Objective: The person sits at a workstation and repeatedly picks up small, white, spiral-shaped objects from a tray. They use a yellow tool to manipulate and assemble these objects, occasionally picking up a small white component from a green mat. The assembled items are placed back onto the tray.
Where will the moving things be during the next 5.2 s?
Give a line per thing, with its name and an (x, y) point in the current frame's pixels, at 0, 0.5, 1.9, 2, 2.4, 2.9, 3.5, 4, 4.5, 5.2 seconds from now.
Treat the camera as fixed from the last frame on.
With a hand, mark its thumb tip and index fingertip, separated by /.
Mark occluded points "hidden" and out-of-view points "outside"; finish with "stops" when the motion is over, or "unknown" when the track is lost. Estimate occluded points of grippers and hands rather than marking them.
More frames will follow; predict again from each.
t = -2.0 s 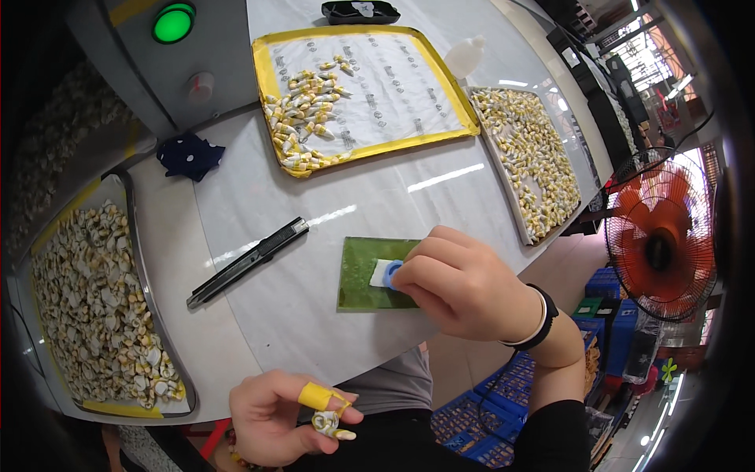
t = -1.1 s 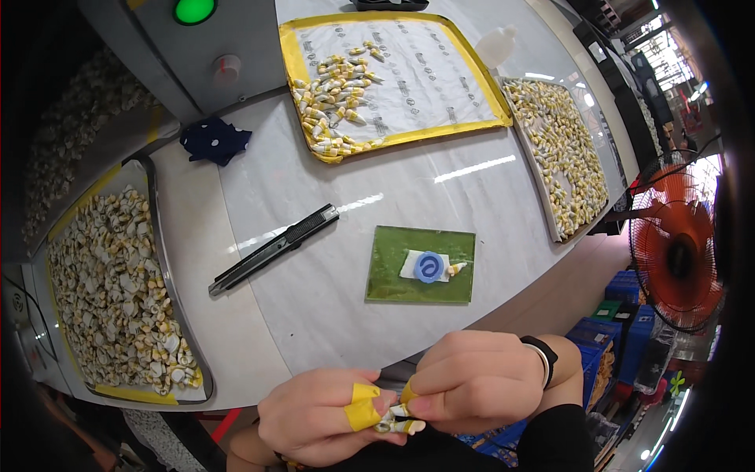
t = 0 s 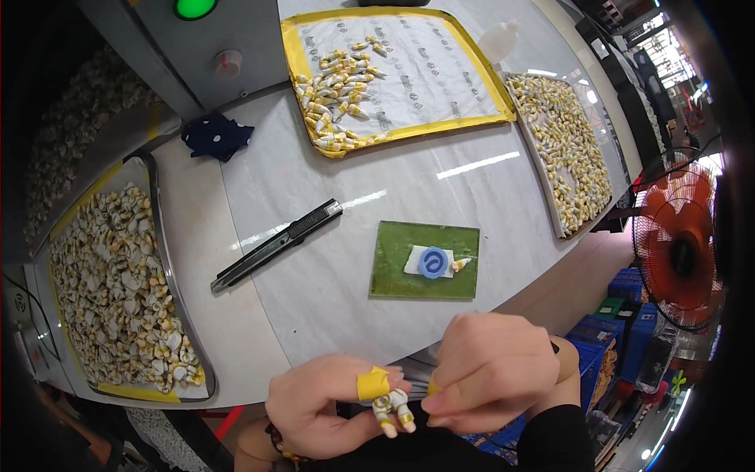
white and yellow figurine torso: (383, 405) (401, 420) hidden hidden hidden hidden hidden hidden hidden hidden
white and yellow figurine arm: (403, 412) (418, 436) hidden hidden hidden hidden hidden hidden hidden hidden
white and yellow figurine torso: hidden hidden hidden hidden hidden (313, 441) (332, 402) (356, 400) (381, 395) (392, 406)
left hand: (393, 413)/(396, 377) (404, 433)/(406, 406) (105, 200)/(98, 150) (130, 136)/(131, 98) (138, 95)/(137, 82) (325, 457)/(330, 437) (312, 421)/(343, 377) (346, 426)/(360, 376) (348, 388)/(398, 384) (370, 390)/(411, 392)
right hand: (422, 415)/(429, 406) (417, 427)/(410, 413) (446, 384)/(447, 381) (444, 387)/(447, 386) (507, 328)/(520, 320) (369, 110)/(367, 99) (491, 221)/(488, 214) (473, 276)/(464, 259) (464, 317)/(452, 298) (419, 383)/(402, 380)

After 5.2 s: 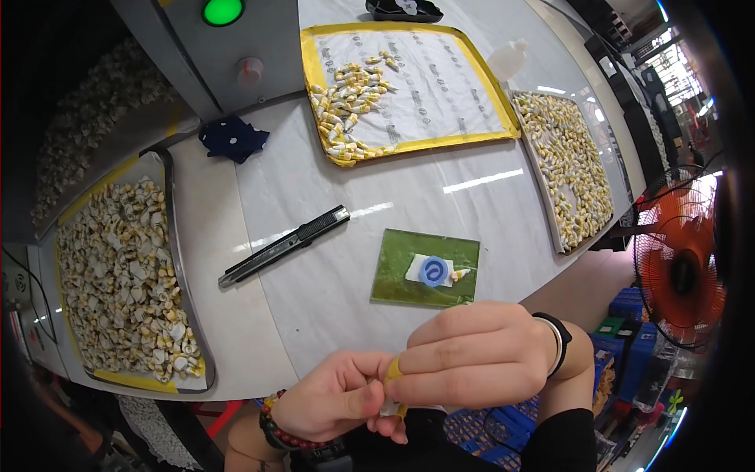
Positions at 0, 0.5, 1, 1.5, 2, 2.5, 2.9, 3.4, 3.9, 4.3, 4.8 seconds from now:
white and yellow figurine torso: (388, 406) (335, 403) (325, 405) (320, 395) (322, 402) (377, 417) (389, 423) (390, 426) (379, 398) (388, 410) (398, 425)
white and yellow figurine arm: hidden (324, 409) (321, 415) (315, 406) (331, 419) (399, 426) (410, 430) (410, 431) (373, 410) (384, 418) (396, 440)
white and yellow figurine arm: hidden hidden hidden (464, 273) (440, 330) (402, 401) (401, 411) (402, 413) (392, 407) (400, 426) (412, 443)
left hand: (368, 388)/(407, 394) (330, 418)/(345, 381) (315, 423)/(318, 378) (316, 411)/(324, 374) (332, 430)/(324, 379) (395, 427)/(376, 401) (391, 424)/(394, 413) (408, 428)/(390, 406) (399, 415)/(381, 376) (387, 426)/(396, 390) (398, 433)/(401, 409)
right hand: (415, 383)/(399, 379) (575, 205)/(579, 187) (563, 197)/(564, 193) (480, 282)/(476, 262) (460, 290)/(447, 269) (424, 393)/(418, 384) (410, 407)/(416, 401) (407, 410)/(410, 403) (419, 410)/(416, 393) (419, 424)/(406, 407) (431, 423)/(415, 419)

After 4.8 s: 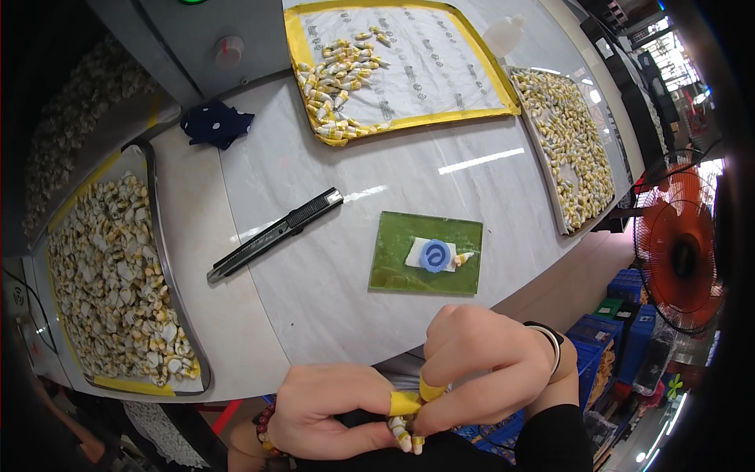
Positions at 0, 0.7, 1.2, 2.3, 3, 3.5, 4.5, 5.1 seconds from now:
white and yellow figurine torso: (402, 422) (405, 422) (404, 427) (408, 419) (249, 399) hidden hidden hidden
white and yellow figurine arm: (418, 441) (416, 440) (416, 447) (420, 437) (265, 410) hidden hidden hidden
white and yellow figurine torso: hidden hidden hidden hidden hidden hidden (293, 424) (309, 368)
left hand: (402, 430)/(405, 405) (405, 436)/(410, 404) (406, 437)/(407, 410) (410, 433)/(404, 406) (241, 400)/(234, 376) (110, 117)/(104, 89) (326, 442)/(324, 443) (250, 347)/(342, 354)
right hand: (437, 420)/(420, 417) (420, 434)/(418, 422) (423, 432)/(418, 423) (425, 432)/(424, 416) (426, 432)/(427, 412) (457, 376)/(466, 364) (375, 97)/(374, 84) (412, 96)/(412, 88)

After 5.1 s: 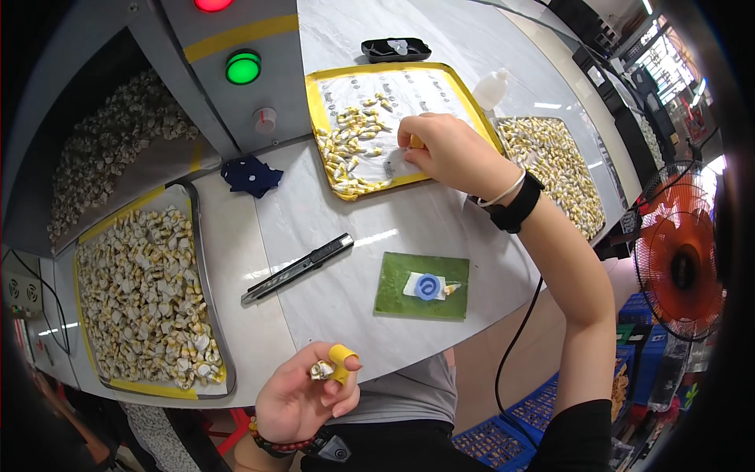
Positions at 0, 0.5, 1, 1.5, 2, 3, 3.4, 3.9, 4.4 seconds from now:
white and yellow figurine torso: (322, 371) (332, 397) (330, 389) (354, 390) (370, 387) (382, 400) (322, 395) (331, 392) (339, 402)
white and yellow figurine arm: hidden hidden hidden (444, 289) (421, 303) (346, 369) (313, 394) (322, 396) (340, 411)
left hand: (276, 351)/(350, 362) (308, 412)/(361, 382) (301, 402)/(351, 372) (336, 406)/(366, 372) (340, 382)/(385, 378) (369, 381)/(383, 390) (304, 388)/(324, 380) (317, 398)/(351, 377) (328, 409)/(345, 385)
right hand: (412, 153)/(411, 146) (404, 145)/(409, 140) (414, 179)/(413, 173) (460, 289)/(459, 281) (446, 311)/(437, 300) (409, 382)/(397, 372) (534, 260)/(536, 230) (565, 202)/(565, 197) (459, 294)/(452, 286)

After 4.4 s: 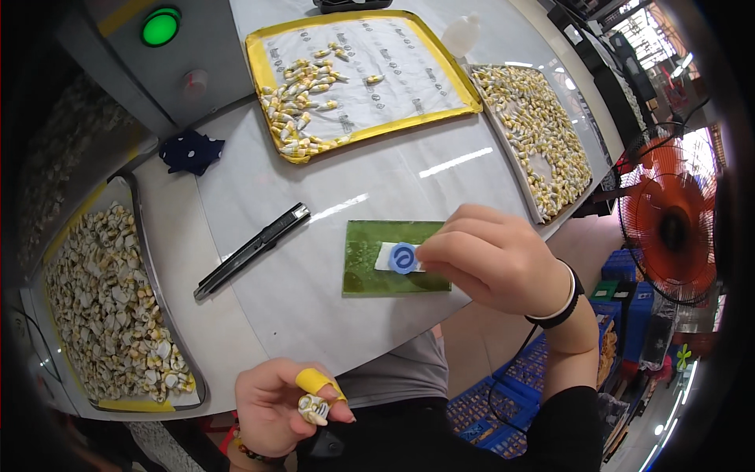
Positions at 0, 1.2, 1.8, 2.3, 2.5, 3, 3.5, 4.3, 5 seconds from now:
white and yellow figurine torso: (314, 408) (362, 412) (369, 420) (357, 412) (349, 393) (416, 355) (410, 363) hidden hidden
white and yellow figurine arm: (316, 419) (383, 420) (393, 424) (377, 423) (345, 407) hidden hidden hidden hidden
white and yellow figurine arm: (419, 264) (376, 398) (380, 408) (372, 404) (364, 406) hidden hidden hidden hidden
left hand: (300, 422)/(319, 385) (383, 418)/(358, 393) (389, 419)/(366, 403) (390, 411)/(360, 379) (372, 419)/(358, 366) (420, 379)/(426, 356) (417, 386)/(424, 364) (84, 250)/(69, 224) (116, 123)/(118, 94)
right hand: (440, 265)/(431, 257) (395, 391)/(383, 386) (389, 398)/(385, 402) (383, 403)/(383, 399) (399, 397)/(393, 385) (414, 374)/(425, 353) (404, 382)/(415, 360) (453, 361)/(456, 340) (486, 311)/(485, 297)

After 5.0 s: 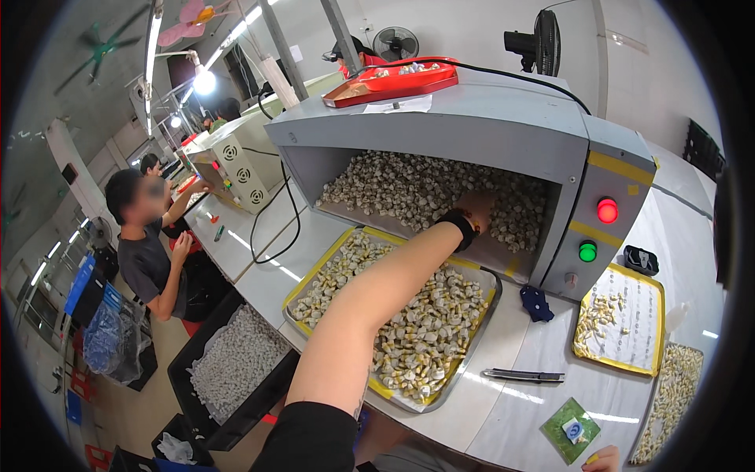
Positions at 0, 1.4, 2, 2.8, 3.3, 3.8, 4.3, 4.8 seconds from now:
white and yellow figurine arm: hidden hidden hidden (607, 414) (593, 421) (579, 427) (542, 453) (550, 452)
white and yellow figurine torso: hidden (518, 447) (514, 440) (510, 440) (508, 453) (517, 462) (516, 471) outside
left hand: (478, 223)/(488, 204) (517, 440)/(535, 444) (514, 429)/(528, 437) (504, 424)/(518, 438) (501, 441)/(516, 452) (516, 447)/(520, 467) (522, 452)/outside (522, 462)/outside
right hand: (583, 471)/(587, 467) (638, 342)/(635, 326) (636, 340)/(635, 340) (602, 438)/(605, 430) (579, 441)/(583, 430) (574, 451)/(580, 434) (554, 454)/(547, 453) (558, 460)/(564, 453)

